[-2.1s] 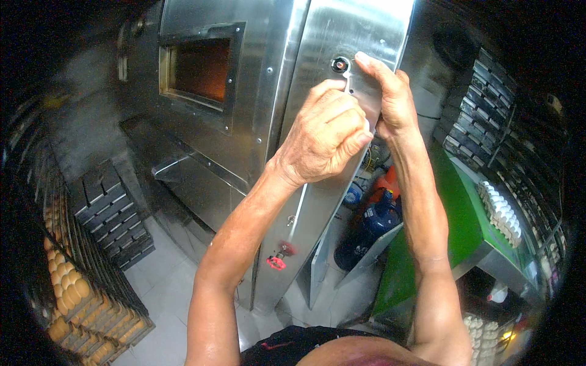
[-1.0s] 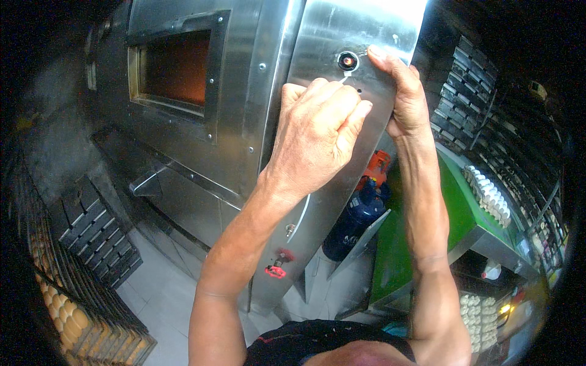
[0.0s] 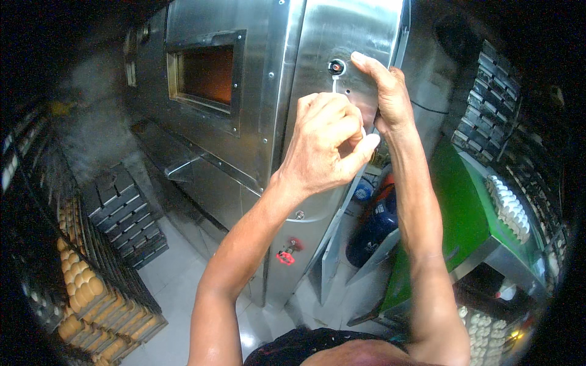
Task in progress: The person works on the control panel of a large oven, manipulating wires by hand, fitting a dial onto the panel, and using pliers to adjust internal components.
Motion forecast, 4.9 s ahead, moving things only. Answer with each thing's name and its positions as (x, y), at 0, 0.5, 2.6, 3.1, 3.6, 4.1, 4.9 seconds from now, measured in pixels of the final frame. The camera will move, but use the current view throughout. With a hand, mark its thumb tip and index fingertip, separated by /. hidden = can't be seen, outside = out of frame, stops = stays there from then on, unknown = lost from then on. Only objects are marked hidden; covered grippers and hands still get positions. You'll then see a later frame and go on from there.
black push-button switch with green and red buttons: hidden hidden hidden hidden (422, 293) (396, 308) (323, 233)
tall stainless steel control panel door: (319, 194) (306, 176) (280, 244) stops
long white cable tie: (322, 218) (327, 100) (321, 156) stops
left hand: (366, 141)/(349, 143) (328, 107)/(313, 92) unknown
right hand: (356, 56)/(349, 64) (362, 51)/(345, 55) (346, 341)/(346, 333) (378, 347)/(384, 342) (420, 298)/(426, 294) (389, 316)/(398, 300) (336, 240)/(334, 218)

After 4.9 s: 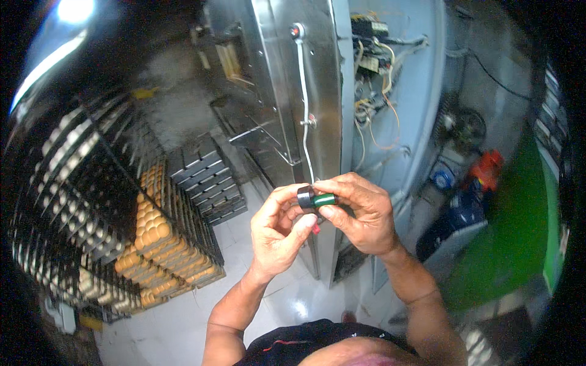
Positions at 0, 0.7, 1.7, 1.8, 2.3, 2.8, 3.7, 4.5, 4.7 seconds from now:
black push-button switch with green and red buttons: (309, 199) (267, 41) (271, 35) (273, 33) (272, 36) (270, 36) (275, 34) stops
left hand: (313, 220)/(305, 186) (266, 42)/(259, 32) (271, 35)/(263, 27) (274, 34)/(264, 25) (276, 43)/(259, 23) (275, 44)/(260, 25) (284, 41)/(276, 20) (288, 38)/(276, 13) (290, 36)/(273, 16)
right hand: (323, 210)/(320, 184) (358, 55)/(353, 45) (346, 30)/(324, 26) (348, 32)/(326, 27) (352, 32)/(329, 30) (351, 29)/(331, 29) (350, 28)/(329, 28) (351, 28)/(322, 26) (353, 28)/(326, 29)

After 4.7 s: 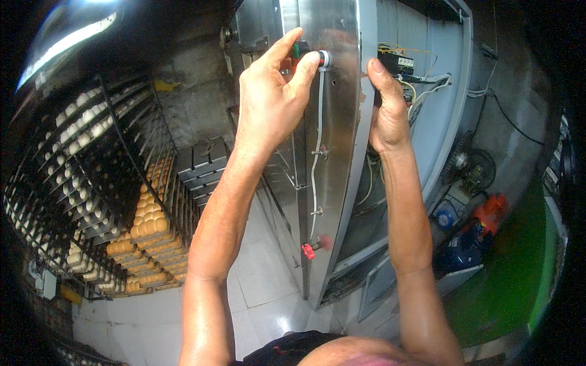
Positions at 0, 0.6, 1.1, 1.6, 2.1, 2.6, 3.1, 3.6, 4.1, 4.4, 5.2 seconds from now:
black push-button switch with green and red buttons: (299, 52) (303, 54) (305, 53) (306, 54) (305, 59) (310, 57) (311, 56) (308, 57) (309, 55) (308, 59) (313, 58)
left hand: (312, 61)/(298, 37) (306, 65)/(294, 42) (307, 65)/(293, 44) (307, 66)/(297, 43) (317, 63)/(305, 53) (320, 56)/(307, 48) (319, 61)/(305, 48) (315, 64)/(300, 38) (318, 77)/(301, 36) (314, 85)/(294, 50) (327, 91)/(303, 54)
right hand: (376, 61)/(349, 58) (370, 62)/(341, 57) (372, 62)/(344, 58) (373, 62)/(344, 56) (378, 61)/(343, 55) (378, 59)/(341, 57) (376, 64)/(340, 63) (386, 56)/(331, 50) (368, 62)/(341, 60) (367, 67)/(350, 63) (372, 69)/(358, 66)

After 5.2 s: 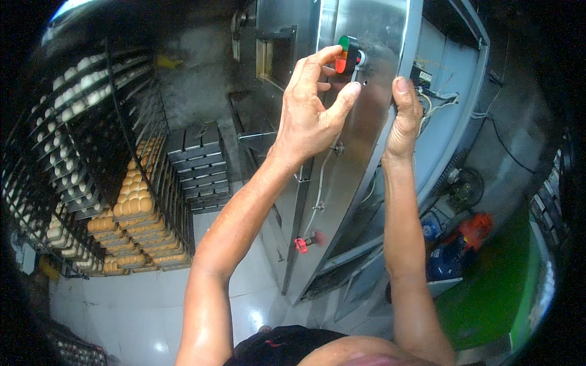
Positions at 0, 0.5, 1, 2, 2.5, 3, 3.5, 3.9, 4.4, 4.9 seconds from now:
left hand: (353, 89)/(337, 49) (360, 84)/(345, 45) (353, 81)/(340, 44) (350, 57)/(338, 49) (342, 55)/(331, 39) (334, 60)/(337, 41) (329, 63)/(341, 46) (327, 65)/(333, 26) (335, 64)/(347, 34) (331, 63)/(332, 37)
right hand: (401, 77)/(385, 71) (401, 76)/(382, 79) (397, 79)/(381, 74) (387, 73)/(377, 69) (372, 85)/(376, 68) (374, 85)/(379, 68) stops

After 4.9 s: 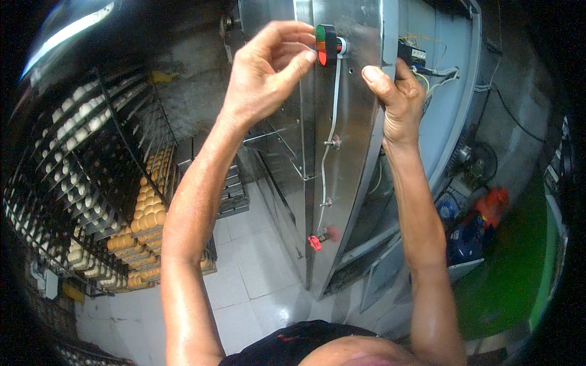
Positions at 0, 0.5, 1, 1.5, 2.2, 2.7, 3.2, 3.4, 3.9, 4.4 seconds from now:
black push-button switch with green and red buttons: (325, 45) (327, 44) (326, 45) (322, 44) (320, 46) (320, 47) (320, 45) (320, 47) (321, 41) (314, 36)
left hand: (313, 57)/(311, 30) (313, 54)/(321, 37) (315, 55)/(306, 32) (321, 52)/(309, 27) (321, 55)/(313, 26) (320, 55)/(310, 26) (323, 54)/(312, 24) (317, 50)/(305, 21) (327, 58)/(311, 21) (324, 47)/(309, 23)
right hand: (365, 71)/(367, 54) (365, 72)/(367, 54) (363, 72)/(366, 53) (355, 72)/(359, 51) (353, 71)/(357, 49) (350, 71)/(354, 54) (350, 72)/(354, 52) (349, 72)/(355, 51) (354, 73)/(357, 49) (356, 76)/(372, 45)

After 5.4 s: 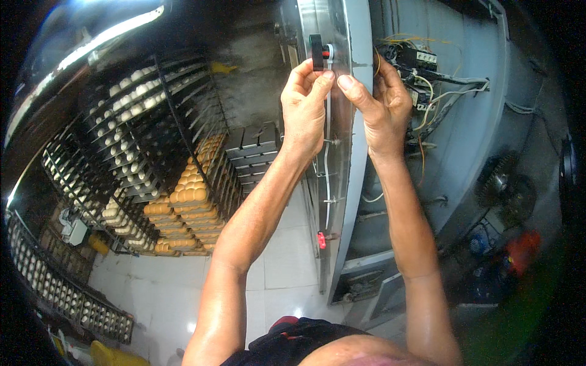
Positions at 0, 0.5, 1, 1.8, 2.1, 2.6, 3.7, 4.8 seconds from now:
tall stainless steel control panel door: (342, 151) (344, 152) (343, 151) (343, 150) (345, 148) (345, 149) (342, 149) (387, 214)
left hand: (331, 74)/(324, 62) (330, 83)/(321, 72) (322, 74)/(311, 34) (319, 169)/(311, 141) (321, 280)/(316, 284) (330, 78)/(325, 30) (309, 60)/(301, 32) (252, 300)/(259, 295)
right hand: (344, 77)/(358, 51) (348, 78)/(360, 54) (345, 79)/(358, 53) (340, 82)/(358, 53) (344, 82)/(360, 55) (343, 82)/(360, 53) (338, 83)/(360, 54) (453, 88)/(471, 92)

